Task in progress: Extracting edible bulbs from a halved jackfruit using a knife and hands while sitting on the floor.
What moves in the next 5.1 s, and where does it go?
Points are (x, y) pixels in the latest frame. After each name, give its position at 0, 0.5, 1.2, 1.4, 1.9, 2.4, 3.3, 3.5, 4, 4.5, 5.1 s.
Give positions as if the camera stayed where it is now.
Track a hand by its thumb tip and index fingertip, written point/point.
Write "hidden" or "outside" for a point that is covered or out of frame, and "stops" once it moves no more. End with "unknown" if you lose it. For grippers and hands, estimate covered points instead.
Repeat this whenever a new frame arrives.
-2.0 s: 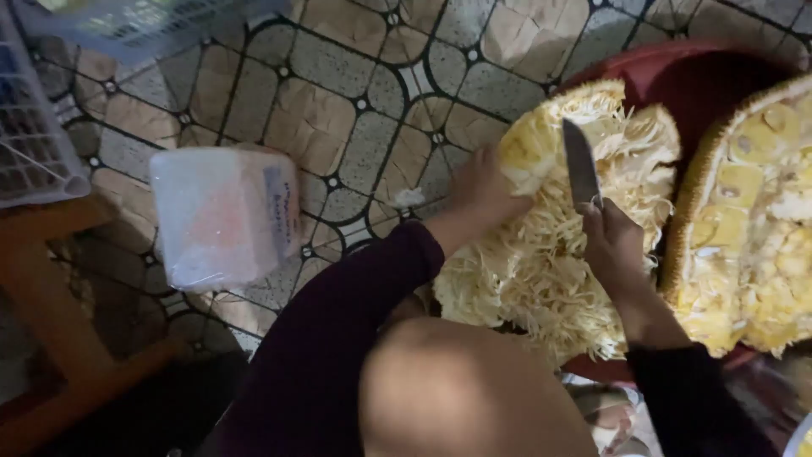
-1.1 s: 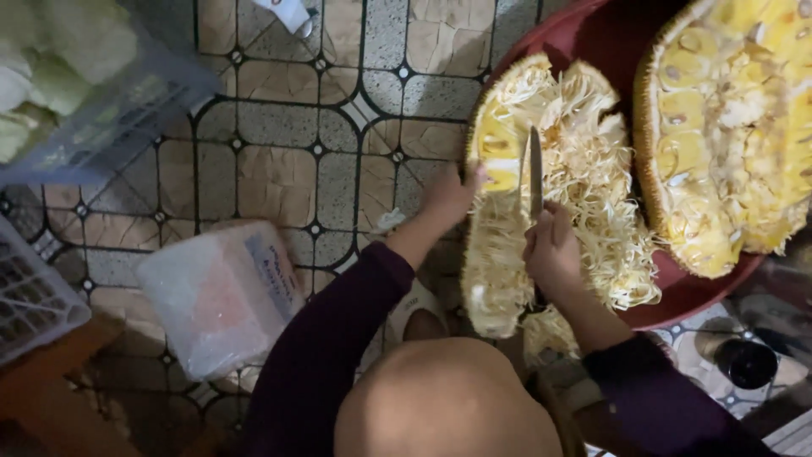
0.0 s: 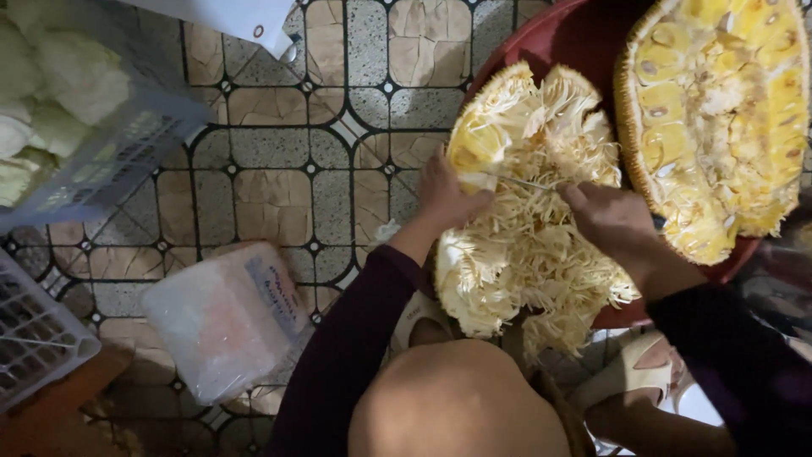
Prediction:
black-handled knife: (546, 187) (518, 173) (579, 182) stops
stripped fibrous jackfruit half: (530, 213) (527, 207) (522, 212) (517, 213) (523, 208) (515, 209) (515, 211) (517, 214) (520, 212) (521, 218) (529, 201)
yellow jackfruit bulb: (472, 155) (472, 155) (472, 155) (472, 155) (471, 134) (490, 134) (533, 135) (539, 151) (522, 174) (534, 183) (634, 240)
left hand: (493, 195)/(441, 142) (486, 193)/(445, 144) (486, 198)/(439, 148) (486, 199)/(439, 148) (491, 193)/(443, 140) (491, 197)/(445, 143) (484, 202)/(445, 136) (484, 195)/(454, 135) (496, 176)/(449, 135) (495, 191)/(451, 138) (497, 187)/(446, 126)
right hand: (566, 189)/(583, 218) (533, 174)/(528, 173) (485, 162)/(476, 143) (488, 163)/(474, 139) (500, 155)/(485, 123) (456, 156)/(485, 109) (553, 144)/(532, 121) (531, 194)/(549, 149) (513, 152)/(524, 158) (519, 207)/(522, 199) (629, 259)/(608, 245)

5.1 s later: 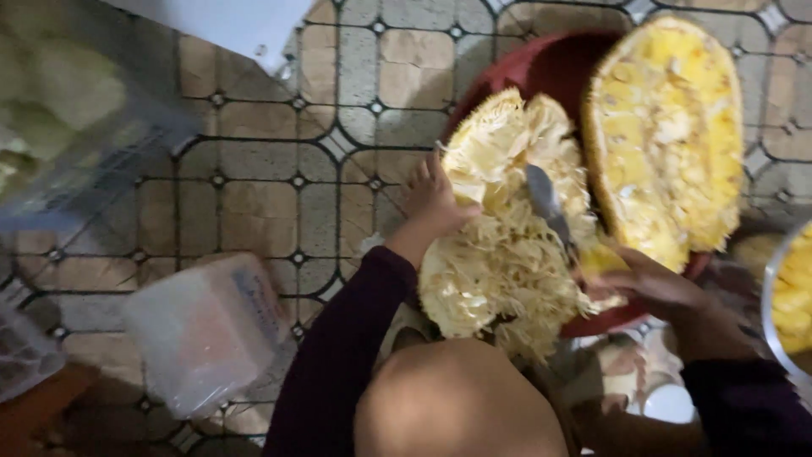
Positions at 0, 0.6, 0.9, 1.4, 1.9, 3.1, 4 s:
yellow jackfruit bulb: (601, 261) (530, 234) (534, 232) (538, 248) (568, 268) (530, 281) (510, 275)
left hand: (477, 208)/(431, 149) (554, 247)/(532, 227) (544, 225)/(527, 240) (540, 248)/(531, 256) (576, 277)/(558, 258) (548, 230)/(551, 263) (550, 249)/(534, 277)
right hand: (598, 279)/(579, 265) (552, 236)/(541, 218) (522, 263)/(533, 231) (540, 254)/(542, 226) (600, 241)/(582, 232) (547, 261)/(545, 250) (550, 260)/(548, 264)

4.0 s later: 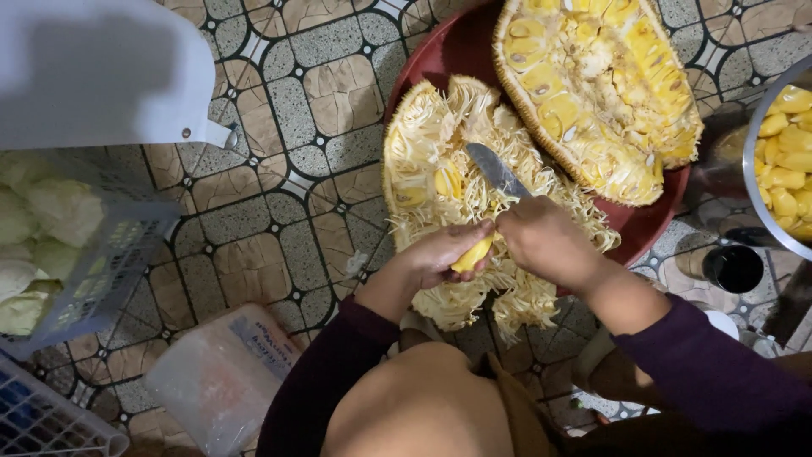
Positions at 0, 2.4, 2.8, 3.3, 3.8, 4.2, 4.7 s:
stripped fibrous jackfruit half: (475, 201) (475, 201) (484, 203) (465, 188) (453, 185) stops
yellow jackfruit bulb: (448, 183) (448, 183) (471, 185) (501, 187) (488, 172) (471, 178) (500, 189)
left hand: (489, 218)/(491, 248) (448, 180)/(444, 170) (447, 178)/(447, 172) (446, 165)/(459, 146) (480, 172)/(481, 165) (463, 162)/(488, 183) (487, 181)/(501, 205)
right hand: (507, 227)/(509, 231) (628, 163)/(621, 151) (447, 187)/(451, 153) (493, 192)/(486, 169) (494, 194)/(492, 168) (490, 200)/(497, 198) (562, 137)/(556, 145)

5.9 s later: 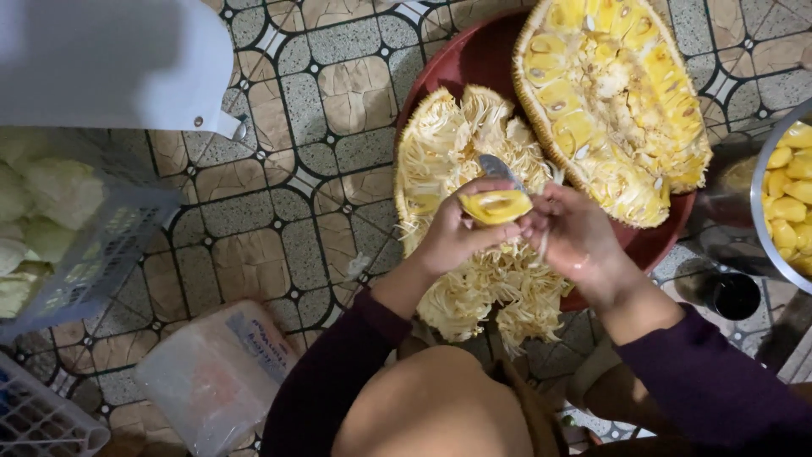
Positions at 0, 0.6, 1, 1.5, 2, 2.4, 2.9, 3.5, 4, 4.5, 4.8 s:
black-handled knife: (500, 173) (500, 173) (500, 173) (500, 173) (500, 173) (500, 173) (500, 173) (500, 173) (509, 189) (503, 206) (429, 211)
stripped fibrous jackfruit half: (480, 184) (480, 184) (480, 184) (480, 184) (480, 184) (480, 184) (480, 184) (488, 208) (472, 203) (456, 211) (456, 209)
yellow jackfruit bulb: (495, 204) (501, 211) (496, 215) (484, 195) (478, 196) (480, 198) (641, 174) hidden hidden hidden hidden
left hand: (521, 234)/(514, 181) (504, 203)/(500, 203) (520, 238)/(494, 204) (495, 194)/(492, 182) (484, 196)/(483, 183) (485, 193)/(485, 183) (486, 217)/(475, 178) (448, 208)/(414, 183) (444, 215)/(422, 183) (445, 201)/(409, 186) (445, 209)/(387, 185)
right hand: (542, 191)/(549, 200) (532, 224)/(521, 186) (501, 215)/(497, 202) (575, 154)/(565, 164) (507, 211)/(503, 201) (511, 213)/(505, 206) (653, 177)/(638, 177) (479, 216)/(475, 191) (540, 220)/(554, 206) (553, 228)/(556, 209) (495, 231)/(503, 226)

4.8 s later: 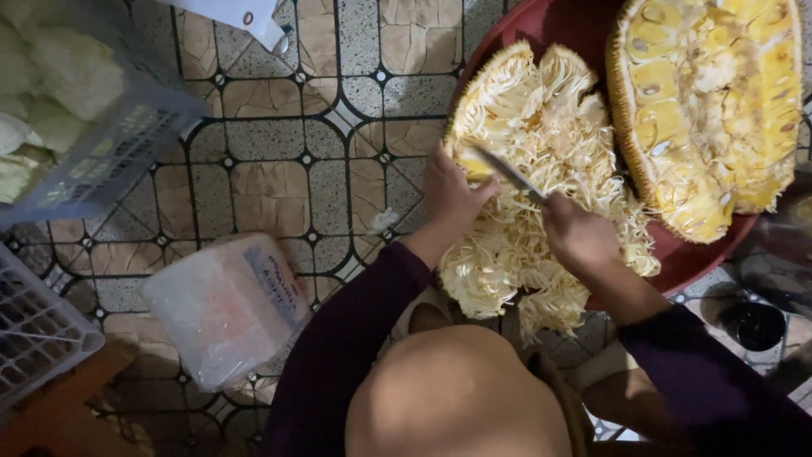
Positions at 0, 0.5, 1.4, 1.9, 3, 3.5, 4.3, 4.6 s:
black-handled knife: (530, 192) (527, 180) (598, 211) hidden hidden hidden (590, 203) (590, 203)
stripped fibrous jackfruit half: (530, 188) (530, 185) (550, 197) (552, 185) (532, 158) (540, 164) (550, 183) (534, 178)
small yellow jackfruit bulb: (476, 166) (476, 166) (476, 166) (476, 166) (476, 166) hidden hidden (502, 169)
left hand: (497, 179)/(439, 139) (494, 178)/(441, 141) (484, 179)/(442, 137) (493, 176)/(444, 133) (490, 178)/(445, 128) (489, 151)/(476, 119) (483, 140)/(472, 130) (482, 141)/(470, 129)
right hand: (546, 215)/(554, 210) (538, 215)/(546, 206) (600, 234)/(595, 222) (493, 173)/(490, 148) (486, 138)/(485, 130) (493, 167)/(500, 149) (463, 192)/(465, 172) (480, 183)/(491, 166)

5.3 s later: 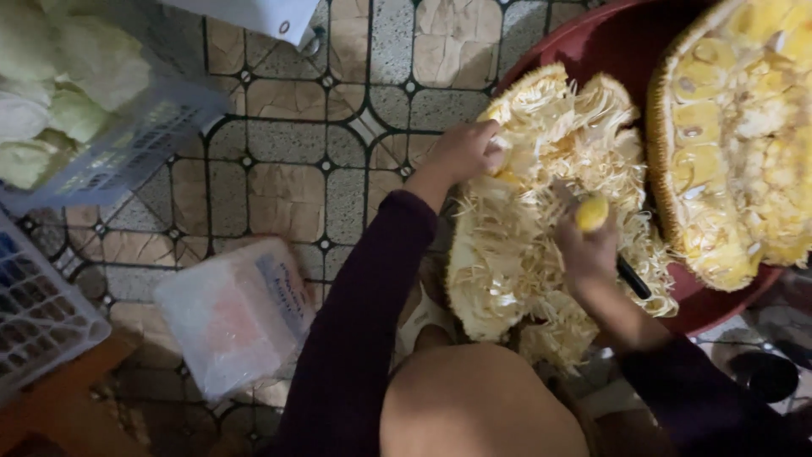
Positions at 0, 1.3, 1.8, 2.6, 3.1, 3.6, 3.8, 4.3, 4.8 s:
black-handled knife: (615, 259) (631, 248) (545, 203) (566, 197) (579, 217) (612, 226) (564, 247) (548, 246) (551, 246)
stripped fibrous jackfruit half: (546, 213) (557, 222) (556, 213) (563, 219) (559, 224) (554, 220) (567, 217) stops
left hand: (503, 152)/(494, 139) (512, 180)/(497, 159) (502, 178)/(498, 150) (517, 173)/(505, 160) (517, 190)/(505, 164) (493, 188)/(484, 156) (509, 213)/(510, 192) (505, 200)/(506, 182) (517, 176)/(508, 183)
right hand: (558, 219)/(578, 211) (616, 251)/(629, 254) (542, 216)/(546, 211) (553, 189)/(538, 214) (564, 235)/(569, 231) (592, 243)/(600, 249) (555, 260)/(558, 261) (526, 267)/(535, 260) (532, 267)/(534, 257)

